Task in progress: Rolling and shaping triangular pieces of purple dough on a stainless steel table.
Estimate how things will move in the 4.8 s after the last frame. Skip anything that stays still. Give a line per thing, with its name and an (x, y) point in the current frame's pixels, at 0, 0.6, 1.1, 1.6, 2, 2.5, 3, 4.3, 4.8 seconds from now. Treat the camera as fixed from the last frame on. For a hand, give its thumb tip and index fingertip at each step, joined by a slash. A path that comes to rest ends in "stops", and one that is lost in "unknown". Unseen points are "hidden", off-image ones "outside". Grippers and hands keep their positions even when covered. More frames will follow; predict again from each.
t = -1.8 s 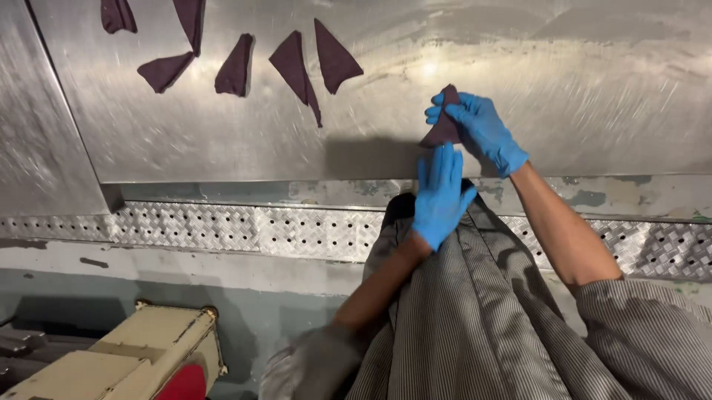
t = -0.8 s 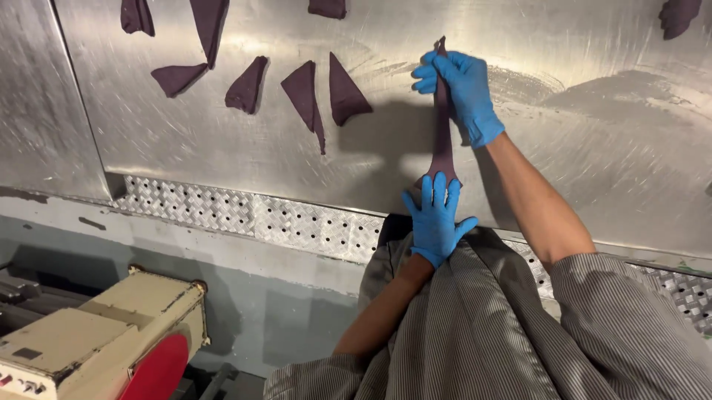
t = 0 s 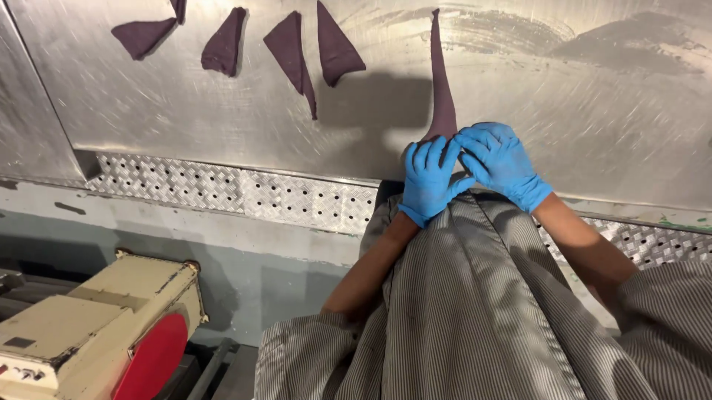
left hand: (473, 180)/(456, 142) (416, 155)/(417, 136) (422, 147)/(423, 141) (434, 141)/(425, 128) (429, 152)/(430, 144) (435, 163)/(428, 145) (437, 146)/(427, 136) (439, 138)/(436, 119) (439, 125)/(437, 104)
right hand: (460, 158)/(458, 139) (465, 150)/(457, 142) (465, 154)/(457, 145) (461, 153)/(456, 144) (456, 151)/(453, 140) (453, 156)/(454, 142) (447, 149)/(457, 139) (447, 137)/(447, 125) (446, 128)/(448, 108)

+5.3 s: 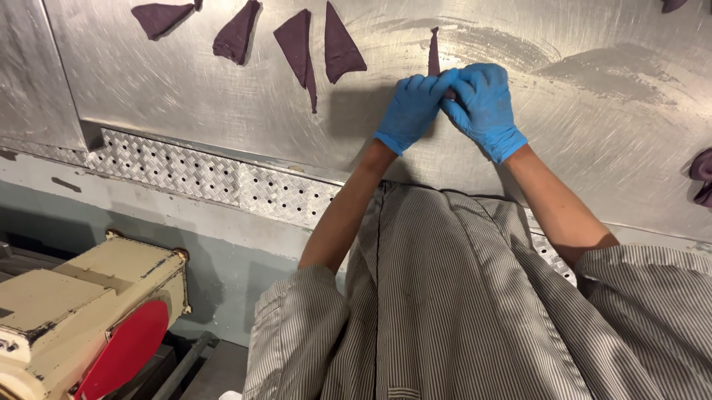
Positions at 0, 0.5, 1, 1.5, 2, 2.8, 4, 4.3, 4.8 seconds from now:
purple dough triangle (croissant piece): (443, 84) (431, 85) (429, 102) (432, 115) (451, 113) (609, 41) outside stops
purple dough triangle (croissant piece): hidden hidden hidden hidden outside outside outside outside (628, 115)
left hand: (445, 102)/(450, 72) (424, 87)/(422, 68) (416, 107)/(429, 84) (424, 117)/(436, 87) (431, 116)/(442, 87) (549, 49)/(569, 44) outside (592, 69)/(594, 63) (597, 113)/(608, 115)
right hand: (442, 102)/(446, 83) (441, 89)/(444, 35) (440, 105)/(437, 49) (447, 110)/(443, 58) (468, 107)/(467, 58) (595, 49)/outside (662, 76)/(682, 64) outside (647, 152)/(633, 143)

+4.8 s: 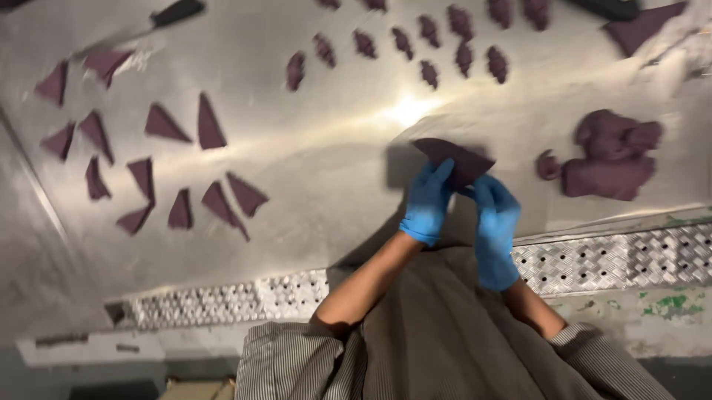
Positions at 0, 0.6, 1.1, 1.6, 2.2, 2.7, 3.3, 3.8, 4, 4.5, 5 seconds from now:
purple dough triangle (croissant piece): (458, 161) (387, 232) (372, 225) (363, 228) (365, 219) (359, 210) (357, 230) (363, 227) (361, 229) stops
left hand: (444, 163)/(457, 159) (391, 247)/(396, 235) (370, 241)/(363, 247) (377, 257)/(367, 247) (399, 264)/(382, 233) (401, 264)/(384, 233) (363, 257)/(355, 239) (361, 252)/(365, 243) (366, 246)/(362, 241) (365, 258)/(358, 246) (368, 249)/(358, 243)
right hand: (486, 182)/(477, 176) (378, 223)/(370, 224) (364, 211)/(358, 211) (356, 212)/(355, 217) (358, 209)/(353, 208) (336, 169)/(335, 171) (382, 244)/(371, 224) (388, 251)/(386, 243) (381, 250)/(383, 241) (384, 260)/(379, 245) (371, 251)/(374, 242)

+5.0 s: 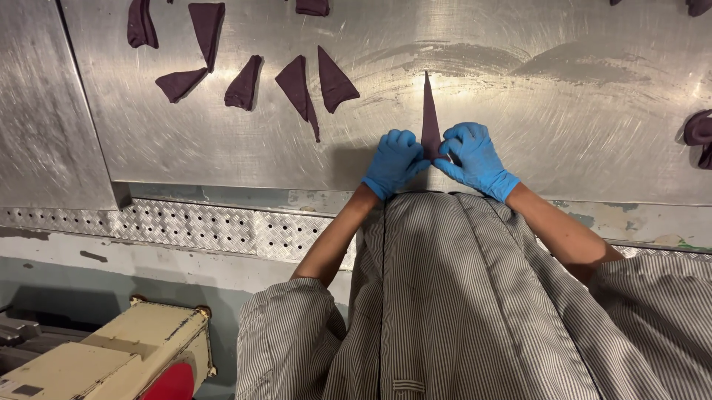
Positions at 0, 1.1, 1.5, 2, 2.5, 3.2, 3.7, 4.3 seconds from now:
purple dough triangle (croissant piece): (431, 133) (425, 128) (426, 128) (421, 109) (472, 94) (606, 151) (638, 158) (642, 140)
left hand: (428, 165)/(418, 157) (425, 157)/(424, 141) (426, 149)/(424, 129) (428, 139)/(436, 105) (451, 88)/(468, 65) (550, 130)/(574, 76) (555, 132)/(581, 68) (558, 115)/(582, 64)
right hand: (436, 164)/(444, 152) (433, 155)/(435, 141) (431, 150)/(433, 129) (429, 133)/(433, 116) (478, 93)/(485, 33) (595, 130)/(621, 37) (614, 128)/(640, 42) (617, 119)/(626, 39)

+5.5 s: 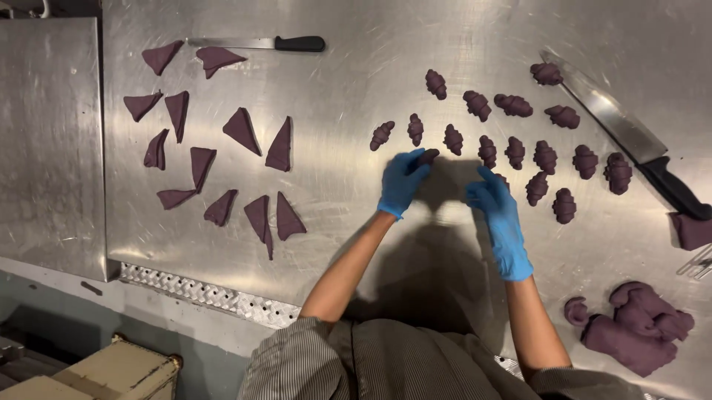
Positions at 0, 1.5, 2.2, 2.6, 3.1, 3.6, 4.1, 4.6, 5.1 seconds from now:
purple dough triangle: (280, 148) (303, 118) (366, 293) (406, 301) (406, 291) (390, 292) (405, 300) (383, 287) (372, 282)
purple dough triangle: hidden hidden hidden hidden (437, 275) outside (591, 285) stops
left hand: (429, 166)/(430, 151) (306, 120)/(299, 116) (360, 257)/(370, 232) (402, 283)/(410, 253) (406, 280)/(410, 257) (380, 286)/(382, 261) (405, 308)/(403, 280) (375, 293)/(377, 284) (386, 332)/(383, 300)
right hand: (478, 189)/(479, 169) (425, 258)/(424, 241) (355, 288)/(370, 261) (419, 281)/(418, 266) (438, 276)/(439, 261) (686, 272)/outside (437, 283)/(407, 273) (385, 278)/(380, 270) (377, 273)/(374, 266)

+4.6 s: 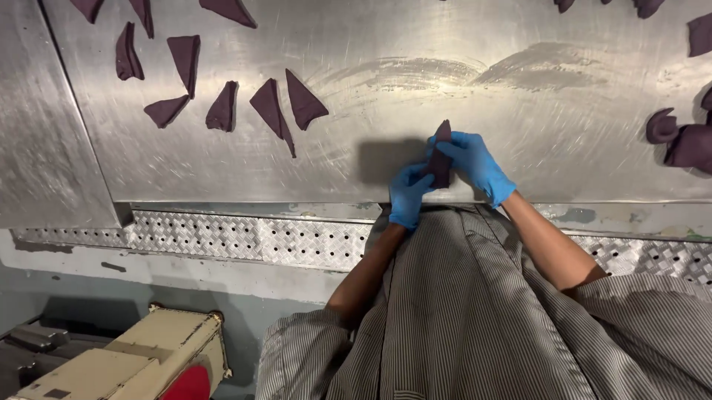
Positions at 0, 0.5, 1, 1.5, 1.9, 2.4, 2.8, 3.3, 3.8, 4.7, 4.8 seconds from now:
purple dough triangle: (441, 159) (428, 157) (423, 155) (418, 137) (418, 130) (426, 153) (426, 154) (418, 160) (417, 156) (401, 134) (399, 131)
left hand: (429, 176)/(428, 167) (454, 209)/(443, 175) (465, 212)/(440, 175) (467, 210)/(445, 172) (469, 209)/(449, 168) (426, 198)/(415, 177) (420, 190)/(423, 181) (415, 194)/(421, 186) (420, 181)/(414, 170) (418, 177)/(406, 169) (416, 174)/(405, 168)
right hand: (442, 147)/(432, 143) (429, 148)/(422, 144) (417, 141)/(413, 142) (399, 91)/(394, 95) (388, 63)/(384, 70) (436, 177)/(438, 154) (456, 180)/(452, 170) (451, 184)/(439, 181) (434, 180)/(435, 170) (424, 176)/(425, 165) (421, 173)/(424, 162)

